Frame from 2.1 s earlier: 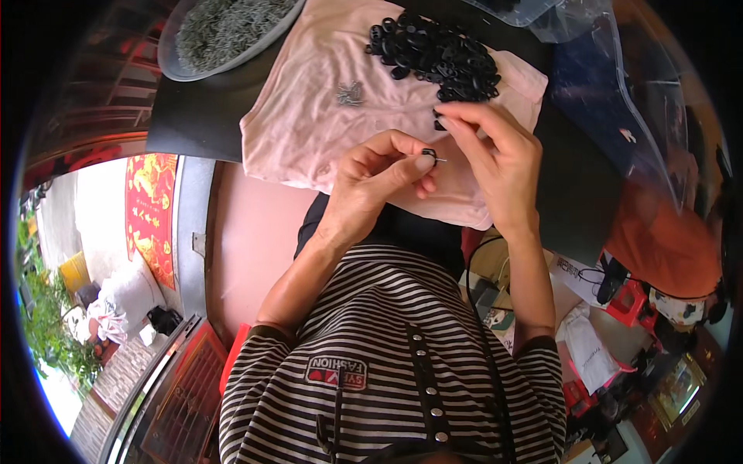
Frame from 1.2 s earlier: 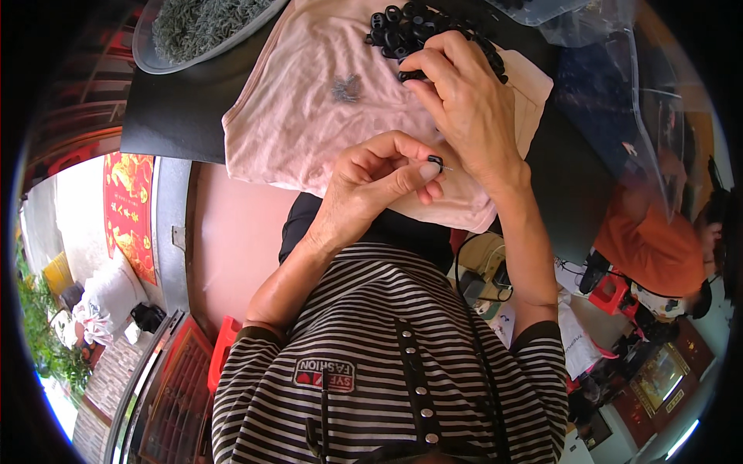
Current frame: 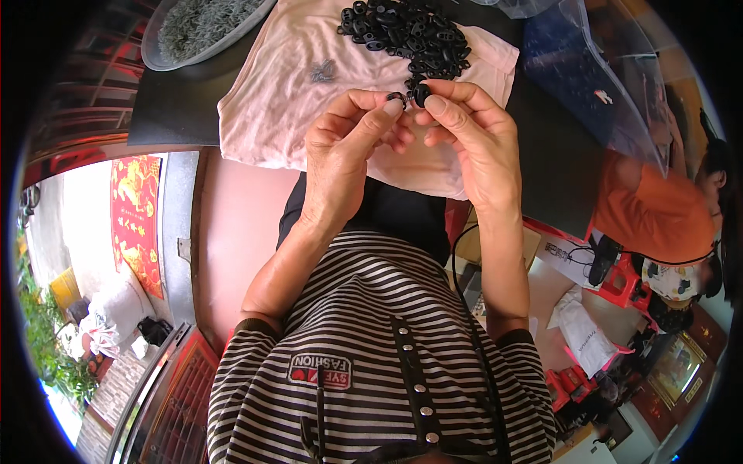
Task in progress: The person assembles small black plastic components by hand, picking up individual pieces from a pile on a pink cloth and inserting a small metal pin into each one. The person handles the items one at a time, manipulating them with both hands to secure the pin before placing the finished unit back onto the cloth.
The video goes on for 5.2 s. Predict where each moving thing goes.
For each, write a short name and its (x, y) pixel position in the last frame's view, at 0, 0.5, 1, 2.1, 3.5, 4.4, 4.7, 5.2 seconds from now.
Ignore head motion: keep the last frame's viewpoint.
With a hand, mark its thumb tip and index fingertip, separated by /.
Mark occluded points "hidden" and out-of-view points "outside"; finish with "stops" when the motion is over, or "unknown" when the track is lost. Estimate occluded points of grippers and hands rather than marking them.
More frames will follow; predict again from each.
small black plastic insert with metal pin: (397, 99) (397, 102) (402, 103) (426, 128) hidden hidden hidden hidden
round black plastic shell: (421, 94) (414, 98) (410, 101) (427, 127) hidden hidden hidden hidden
small black plastic insert: hidden hidden hidden hidden hidden (396, 79) (405, 110) (393, 152)
left hand: (391, 104)/(393, 106) (392, 110)/(397, 110) (393, 116)/(404, 110) (409, 145)/(412, 115) (413, 98)/(418, 78) (382, 80)/(391, 79) (385, 104)/(402, 109) (389, 161)/(392, 150)
right hand: (438, 101)/(429, 86) (431, 107)/(427, 90) (425, 114)/(427, 98) (430, 148)/(437, 115) (647, 82)/(644, 69) (444, 125)/(445, 113) (423, 116)/(426, 100) (390, 105)/(390, 96)

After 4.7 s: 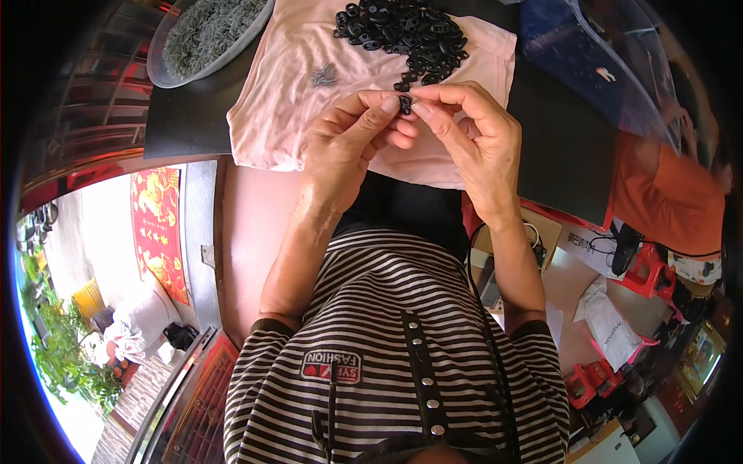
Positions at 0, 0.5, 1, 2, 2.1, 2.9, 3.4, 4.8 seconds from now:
small black plastic insert: (405, 104) (398, 146) (389, 167) (376, 114) (377, 114) (395, 122) (400, 117) (402, 96)
small metal pin: hidden hidden hidden (386, 108) (386, 108) (404, 123) (409, 115) (414, 97)
left hand: (384, 100)/(402, 104) (394, 155)/(396, 145) (388, 174)/(388, 163) (361, 116)/(378, 117) (362, 116)/(378, 118) (387, 126)/(397, 126) (391, 115)/(404, 117) (395, 97)/(404, 101)
right hand: (423, 109)/(424, 92) (391, 101)/(391, 92) (363, 101)/(365, 97) (400, 111)/(400, 104) (400, 112)/(399, 105) (412, 126)/(410, 121) (422, 121)/(420, 109) (459, 63)/(453, 65)

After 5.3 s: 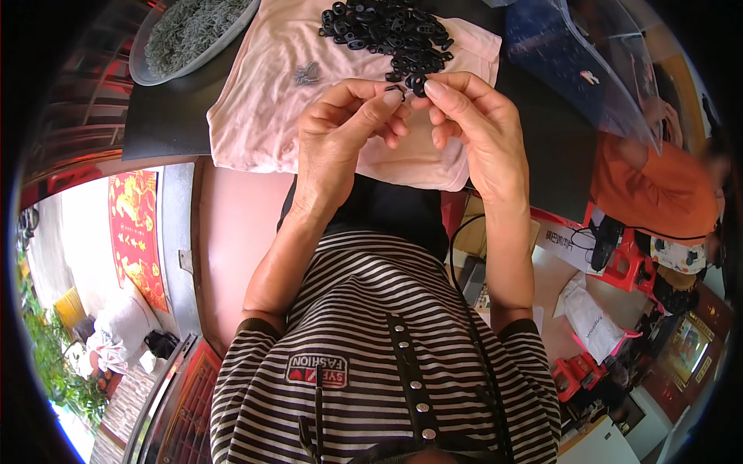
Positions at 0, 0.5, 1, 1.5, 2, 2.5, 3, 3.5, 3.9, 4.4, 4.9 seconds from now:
small black plastic insert: (395, 90) (393, 91) (395, 89) (399, 89) (410, 93) (414, 114) (424, 118) hidden hidden hidden hidden
round black plastic shell: (419, 86) (408, 88) (404, 87) (402, 88) (410, 91) (414, 114) (424, 118) hidden hidden hidden hidden
left hand: (387, 94)/(394, 95) (389, 97)/(396, 96) (384, 98)/(397, 96) (384, 96)/(401, 95) (383, 102)/(400, 86) (397, 130)/(403, 102) (409, 130)/(416, 106) (357, 24)/(363, 3) outside (411, 4)/outside (398, 39)/(414, 22)
right hand: (438, 84)/(425, 84) (423, 95)/(417, 87) (423, 97)/(417, 80) (415, 102)/(417, 82) (408, 116)/(422, 82) (424, 133)/(425, 104) (433, 130)/(434, 112) (623, 63)/(628, 50) (465, 15)/(465, 7) (423, 5)/(428, 6) (425, 40)/(424, 35)

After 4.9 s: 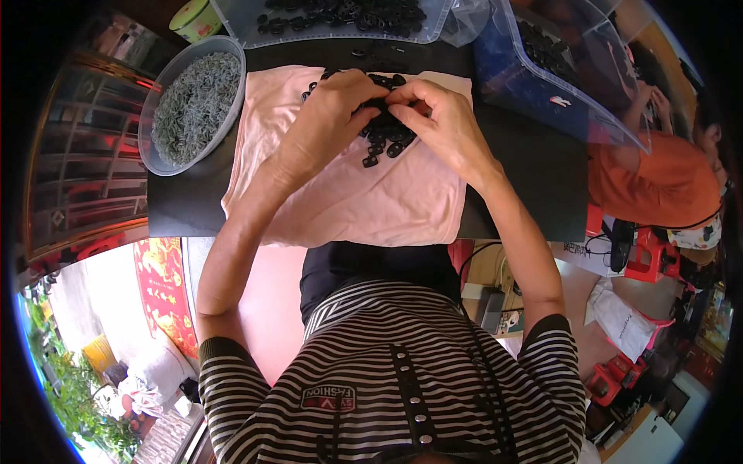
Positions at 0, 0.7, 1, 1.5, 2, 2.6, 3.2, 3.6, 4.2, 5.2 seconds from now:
small black plastic insert: hidden hidden hidden hidden (362, 145) (381, 194) (387, 192) (391, 189) (388, 191) (383, 190)
left hand: (374, 111)/(385, 91) (346, 53)/(348, 46) (368, 53)/(375, 46) (374, 59)/(370, 52) (352, 153)/(366, 142) (370, 197)/(383, 195) (378, 196)/(387, 193) stops
right hand: (399, 106)/(398, 99) (405, 51)/(407, 48) (412, 55)/(415, 51) (434, 149)/(429, 138) (435, 143)/(428, 139) (405, 192)/(398, 180) (409, 190)/(402, 178) (413, 190)/(405, 178) (409, 193)/(402, 183) (400, 192)/(397, 186)

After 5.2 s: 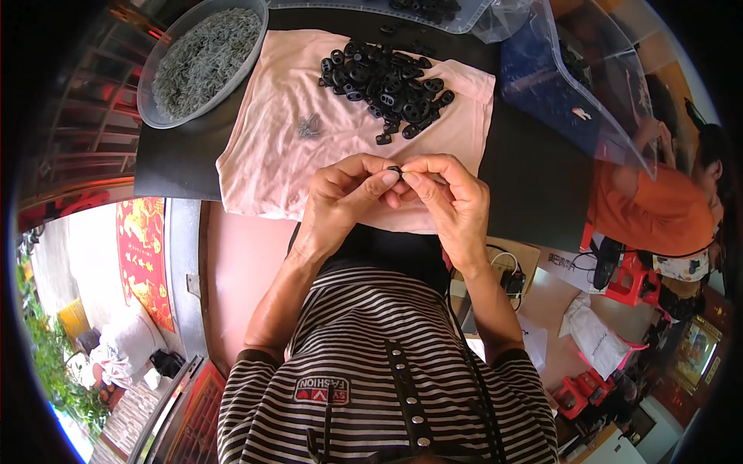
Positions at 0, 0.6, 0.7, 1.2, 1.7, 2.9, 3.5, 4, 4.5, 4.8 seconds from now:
small black plastic insert: (394, 171) (384, 173) (384, 172) (380, 170) (383, 130) (390, 166) (392, 167) (398, 163) stops
small metal pin: (403, 172) (397, 175) (396, 175) (392, 173) (399, 134) (404, 168) (404, 171) hidden hidden hidden
round black plastic shell: (388, 30) (388, 30) (388, 30) (390, 32) (418, 111) (419, 171) (417, 172) (416, 161) (410, 161) (408, 162)
left hand: (390, 177)/(399, 172) (382, 179)/(386, 173) (382, 178)/(385, 173) (375, 174)/(381, 171) (378, 138)/(389, 135) (389, 176)/(393, 167) (393, 180)/(393, 170) (388, 171)/(401, 157) stops
right hand: (413, 174)/(409, 168) (413, 42)/(413, 36) (401, 34)/(402, 29) (398, 36)/(394, 31) (435, 117)/(421, 100) (433, 179)/(425, 156) (429, 180)/(421, 154) (432, 169)/(422, 147) (427, 170)/(419, 150) (425, 169)/(419, 151)

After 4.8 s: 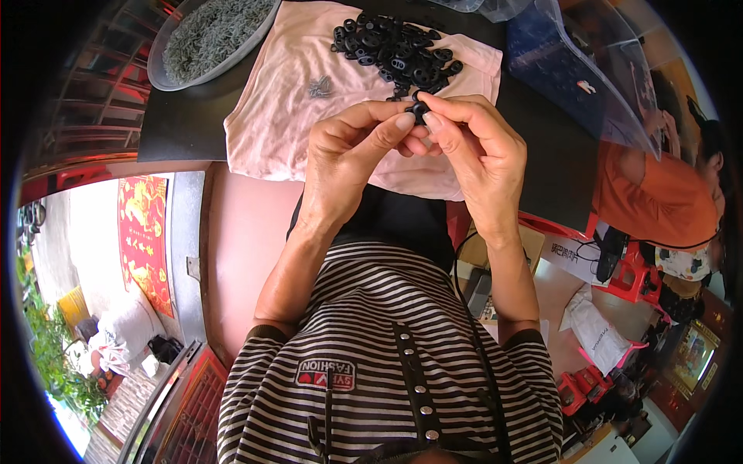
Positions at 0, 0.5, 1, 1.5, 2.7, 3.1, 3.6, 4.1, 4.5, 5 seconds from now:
small black plastic insert: (414, 113) (423, 104) (440, 119) (439, 117) (462, 108) hidden hidden hidden hidden hidden
round black plastic shell: (420, 111) (423, 104) (440, 119) (439, 117) (462, 108) hidden hidden hidden hidden hidden
left hand: (405, 118)/(418, 111) (396, 105)/(417, 105) (419, 135)/(419, 99) (420, 135)/(418, 104) (431, 123)/(434, 99) (406, 119)/(413, 107) (372, 70)/(377, 56) (376, 71)/(378, 59) (368, 69)/(378, 50) (375, 104)/(379, 89)
right hand: (437, 119)/(431, 102) (424, 126)/(436, 94) (446, 143)/(453, 103) (447, 138)/(455, 105) (469, 120)/(481, 99) (645, 78)/(651, 73) (614, 63)/(619, 65) (614, 63)/(613, 66) (619, 67)/(618, 63) (535, 72)/(536, 61)

